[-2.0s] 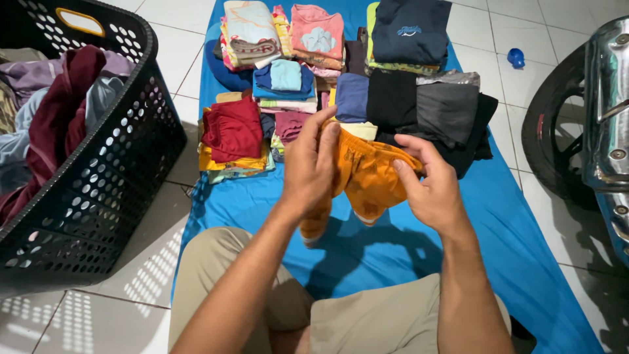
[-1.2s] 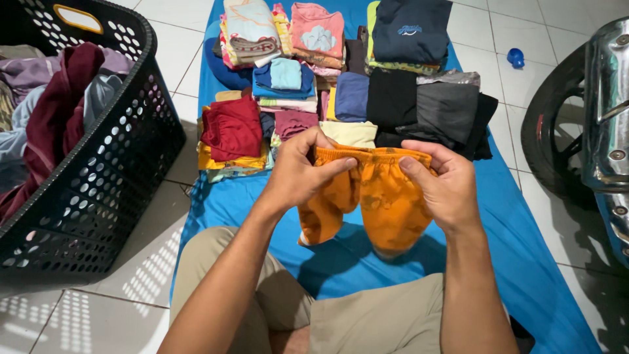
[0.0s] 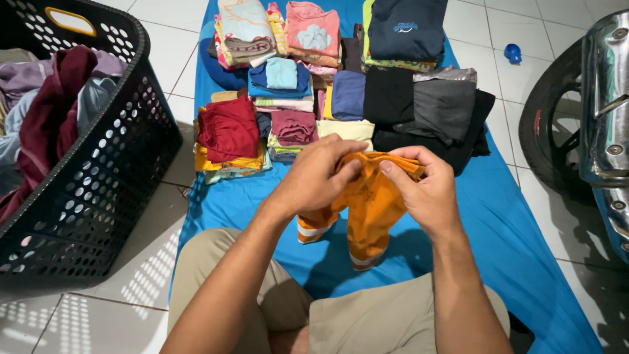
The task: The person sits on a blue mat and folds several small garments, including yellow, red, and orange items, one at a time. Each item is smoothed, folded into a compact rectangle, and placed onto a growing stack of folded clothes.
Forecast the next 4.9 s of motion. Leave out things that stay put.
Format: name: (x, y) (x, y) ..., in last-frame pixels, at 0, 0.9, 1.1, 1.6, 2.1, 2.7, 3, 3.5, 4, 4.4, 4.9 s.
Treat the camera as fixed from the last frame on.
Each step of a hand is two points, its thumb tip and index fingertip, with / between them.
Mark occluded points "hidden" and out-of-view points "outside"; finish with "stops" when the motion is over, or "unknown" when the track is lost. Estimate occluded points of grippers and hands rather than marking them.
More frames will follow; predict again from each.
small orange patterned shorts: (366, 202) (367, 200) (365, 201) (357, 201) (355, 197) (340, 198) (347, 195) (367, 201) (379, 199) (390, 174) (417, 174)
left hand: (358, 164)/(365, 144) (371, 175)/(369, 172) (371, 171)/(371, 172) (359, 183)/(379, 163) (347, 190)/(352, 123) (356, 180)/(368, 145) (360, 169)/(365, 151) (373, 205)/(372, 179) (346, 189)/(348, 187) (306, 166)/(292, 156) (368, 207)/(363, 205)
right hand: (384, 164)/(386, 158) (391, 154)/(402, 138) (392, 154)/(413, 143) (368, 174)/(377, 143) (389, 173)/(388, 155) (372, 192)/(372, 179) (384, 178)/(389, 164) (400, 175)/(397, 162) (442, 158)/(425, 147) (461, 142)/(446, 136) (462, 140)/(454, 139)

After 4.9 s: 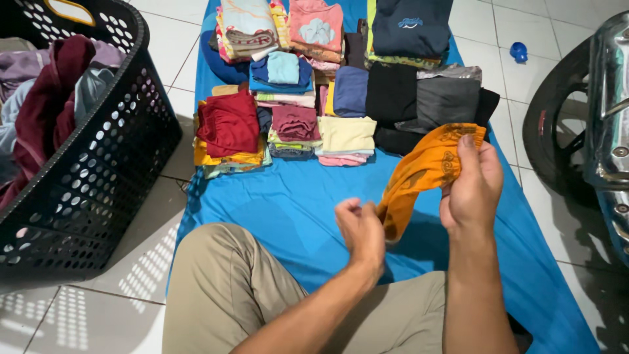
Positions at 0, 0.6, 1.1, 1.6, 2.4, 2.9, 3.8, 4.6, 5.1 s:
small orange patterned shorts: (421, 172) (402, 168) (401, 170) (411, 171) (348, 200) (353, 201) (346, 193) (349, 197) (353, 201)
left hand: (370, 204)/(365, 202) (352, 159)/(367, 172) (361, 164)/(354, 149) (355, 179)/(355, 165) (325, 235)/(315, 211) (296, 178)/(283, 170) (304, 160)/(301, 157) (328, 191)/(316, 162) (310, 186)/(293, 186)
right hand: (469, 138)/(460, 138) (454, 140)/(447, 141) (465, 139)/(460, 141) (490, 140)/(517, 135) (400, 188)/(419, 174) (415, 199)/(430, 190) (369, 180)/(375, 181) (374, 187)/(392, 174) (396, 202)/(411, 204)

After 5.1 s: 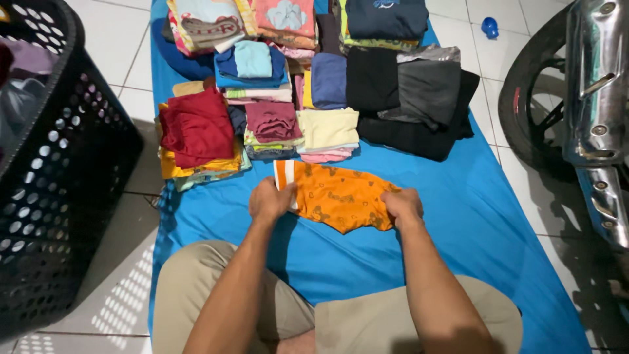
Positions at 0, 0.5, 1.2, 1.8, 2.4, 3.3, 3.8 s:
small orange patterned shorts: (340, 197) (349, 202) (317, 219) (320, 210) (321, 212) (240, 152) (175, 101)
left hand: (294, 184)/(276, 185) (292, 198)/(274, 196) (281, 180)/(298, 194) (296, 203)/(293, 178) (307, 205)/(279, 178) (216, 144)/(218, 146) (177, 119)/(165, 89)
right hand: (384, 193)/(399, 194) (405, 184)/(421, 175) (327, 190)/(329, 170) (325, 224)/(323, 196) (333, 203)/(346, 182) (260, 142)/(265, 125) (196, 122)/(188, 89)

